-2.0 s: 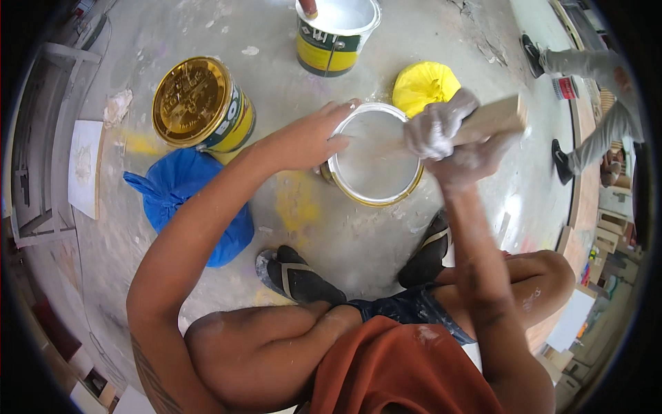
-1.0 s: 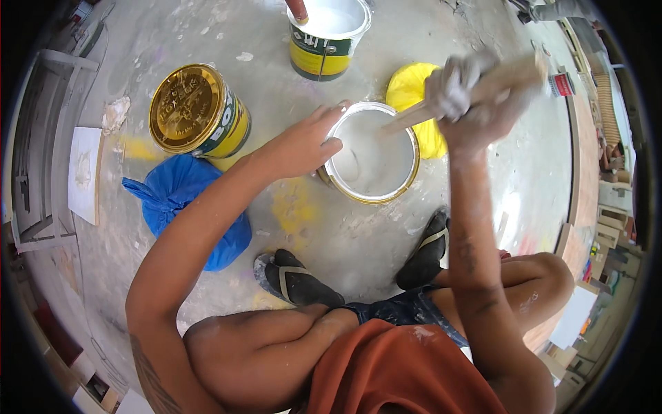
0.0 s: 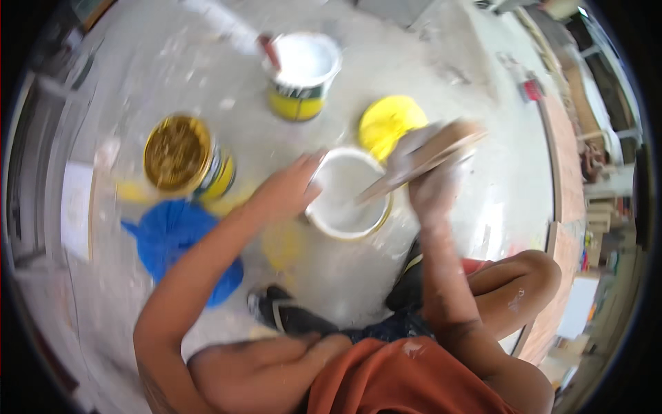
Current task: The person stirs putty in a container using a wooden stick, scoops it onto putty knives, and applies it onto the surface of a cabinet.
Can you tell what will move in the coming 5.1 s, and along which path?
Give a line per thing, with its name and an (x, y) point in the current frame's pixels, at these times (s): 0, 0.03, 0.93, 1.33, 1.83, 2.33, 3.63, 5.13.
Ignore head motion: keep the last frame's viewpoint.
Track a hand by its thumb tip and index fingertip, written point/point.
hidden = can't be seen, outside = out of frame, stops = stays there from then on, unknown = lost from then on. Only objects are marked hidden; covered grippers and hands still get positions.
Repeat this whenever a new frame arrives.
wooden stirring stick: (422, 162) (417, 166) (350, 143) (344, 161) (386, 173) (391, 163) (399, 178) (394, 174)
open can of putty: (348, 193) (350, 191) (334, 200) (334, 205) (341, 208) stops
left hand: (307, 191)/(313, 158) (305, 191)/(311, 157) (302, 183)/(316, 158) (302, 186)/(317, 162) (308, 187)/(323, 162) (310, 184)/(325, 159) (319, 185)/(334, 157) (314, 187)/(327, 159)
right hand: (439, 150)/(400, 148) (415, 155)/(387, 153) (355, 145)/(335, 142) (332, 165)/(330, 162) (373, 167)/(356, 183) (368, 157)/(367, 183) (405, 166)/(381, 188) (435, 146)/(383, 175)

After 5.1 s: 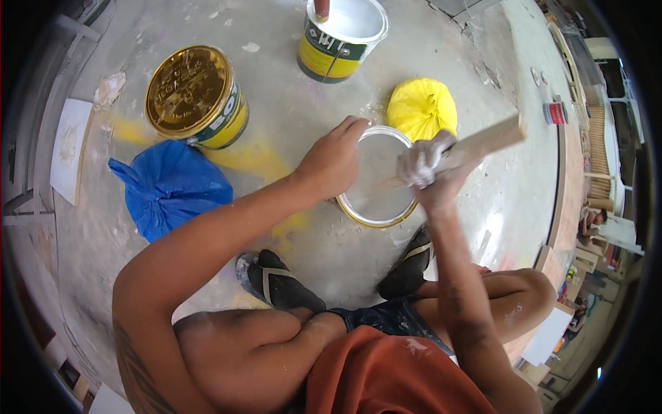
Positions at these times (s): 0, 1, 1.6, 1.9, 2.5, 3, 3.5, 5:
wooden stirring stick: (450, 158) (465, 158) (468, 167) (460, 180) (485, 147) (461, 178) (498, 181) (460, 190)
open can of putty: (378, 177) (385, 175) (382, 187) (383, 187) (386, 185) (385, 186) (385, 189) (382, 196)
left hand: (349, 150)/(370, 123) (359, 152)/(375, 126) (353, 160)/(377, 134) (357, 160)/(379, 134) (358, 160)/(377, 135) (357, 160)/(376, 135) (356, 163)/(374, 138) (360, 167)/(382, 145)
right hand: (497, 143)/(438, 156) (519, 174)/(457, 152) (512, 169)/(447, 168) (502, 188)/(443, 184) (527, 156)/(456, 155) (513, 177)/(457, 177) (545, 186)/(478, 179) (513, 203)/(449, 187)

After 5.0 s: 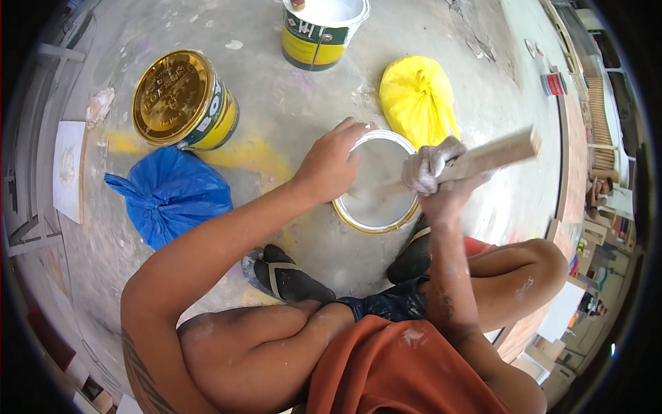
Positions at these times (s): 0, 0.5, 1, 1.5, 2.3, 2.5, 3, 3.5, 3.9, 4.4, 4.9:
wooden stirring stick: (455, 169) (474, 179) (452, 183) (453, 165) (489, 151) (454, 166) (486, 161) (454, 187) (457, 182) (432, 110) (431, 125)
open can of putty: (376, 181) (380, 186) (375, 188) (372, 187) (377, 182) (380, 183) (379, 188) (376, 187) (376, 187) (370, 185) (361, 182)
left hand: (351, 153)/(371, 128) (356, 155)/(378, 132) (357, 157)/(380, 135) (352, 157)/(377, 133) (353, 153)/(375, 129) (356, 153)/(375, 129) (358, 157)/(379, 135) (353, 158)/(377, 134) (348, 158)/(377, 135) (342, 155)/(366, 133) (336, 151)/(352, 129)
right hand: (513, 178)/(444, 166) (517, 172)/(450, 167) (499, 180)/(442, 184) (494, 147)/(447, 170) (541, 158)/(469, 157) (519, 163)/(451, 158) (548, 171)/(480, 150) (501, 187)/(437, 176) (480, 170)/(433, 179) (445, 117)/(407, 144) (434, 129)/(404, 126)

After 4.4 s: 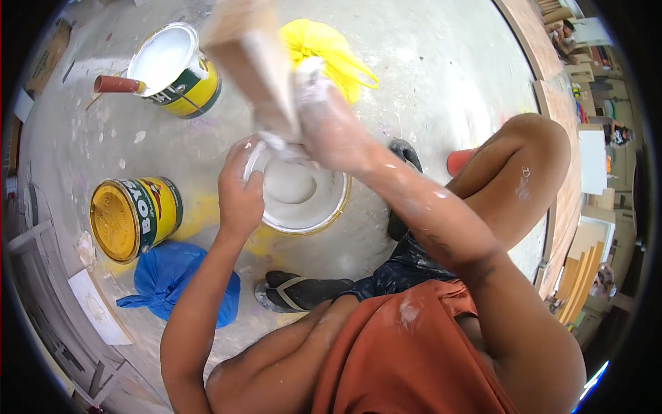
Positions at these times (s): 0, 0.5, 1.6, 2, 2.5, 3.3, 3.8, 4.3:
wooden stirring stick: (267, 93) (279, 106) (343, 99) (313, 137) (365, 109) (338, 156) (341, 160) (344, 151)
left hand: (254, 174)/(262, 140) (251, 173)/(253, 143) (258, 168)/(262, 133) (259, 167)/(263, 135) (262, 171)/(267, 136) (265, 169)/(268, 136) (271, 168)/(277, 137) (268, 172)/(282, 139)
right hand: (278, 91)/(274, 139) (270, 115)/(261, 125) (344, 69)/(290, 111) (338, 105)/(309, 142) (381, 80)/(361, 145) (321, 153)/(331, 163) (326, 161)/(337, 172) (342, 141)/(323, 175)

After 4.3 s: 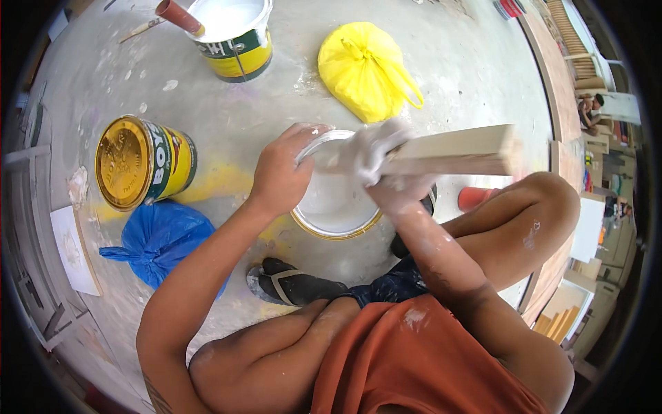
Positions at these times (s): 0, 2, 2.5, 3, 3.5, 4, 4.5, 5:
wooden stirring stick: (409, 157) (452, 147) (403, 142) (438, 154) (397, 166) (453, 156) (403, 153) (452, 168)
right hand: (415, 148)/(377, 175) (498, 138)/(425, 145) (459, 119)/(398, 146) (506, 133)/(427, 158) (392, 156)/(379, 183) (489, 147)/(412, 160) (436, 136)/(404, 158) (515, 153)/(436, 155)

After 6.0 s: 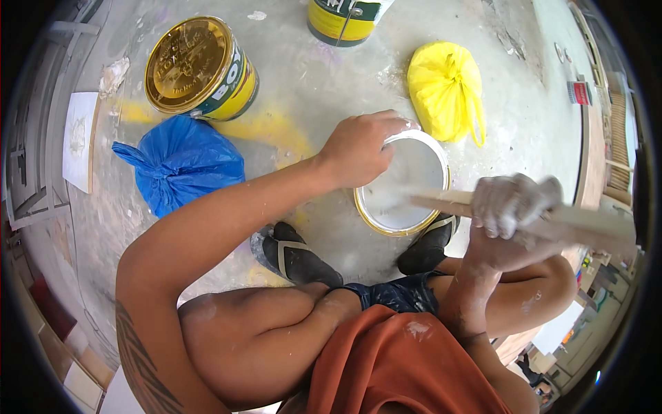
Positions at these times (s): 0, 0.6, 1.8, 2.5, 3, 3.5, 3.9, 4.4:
wooden stirring stick: (512, 214) (485, 198) (496, 185) (484, 190) (521, 206) (493, 148) (449, 159) (449, 159)
open can of putty: (401, 183) (396, 184) (390, 182) (391, 184) (394, 185) (384, 189) stops
left hand: (389, 147)/(412, 127) (386, 148)/(409, 129) (382, 144)/(409, 127) (386, 146)/(410, 131) (383, 148)/(407, 129) (362, 137)/(374, 124) (280, 207)/(274, 208) (334, 393)/(343, 386)
right hand: (574, 232)/(513, 218) (525, 208)/(469, 203) (545, 190)/(494, 192) (525, 195)/(467, 196) (571, 224)/(508, 222) (522, 153)/(469, 128) (445, 200)/(437, 184) (416, 169)/(414, 158)

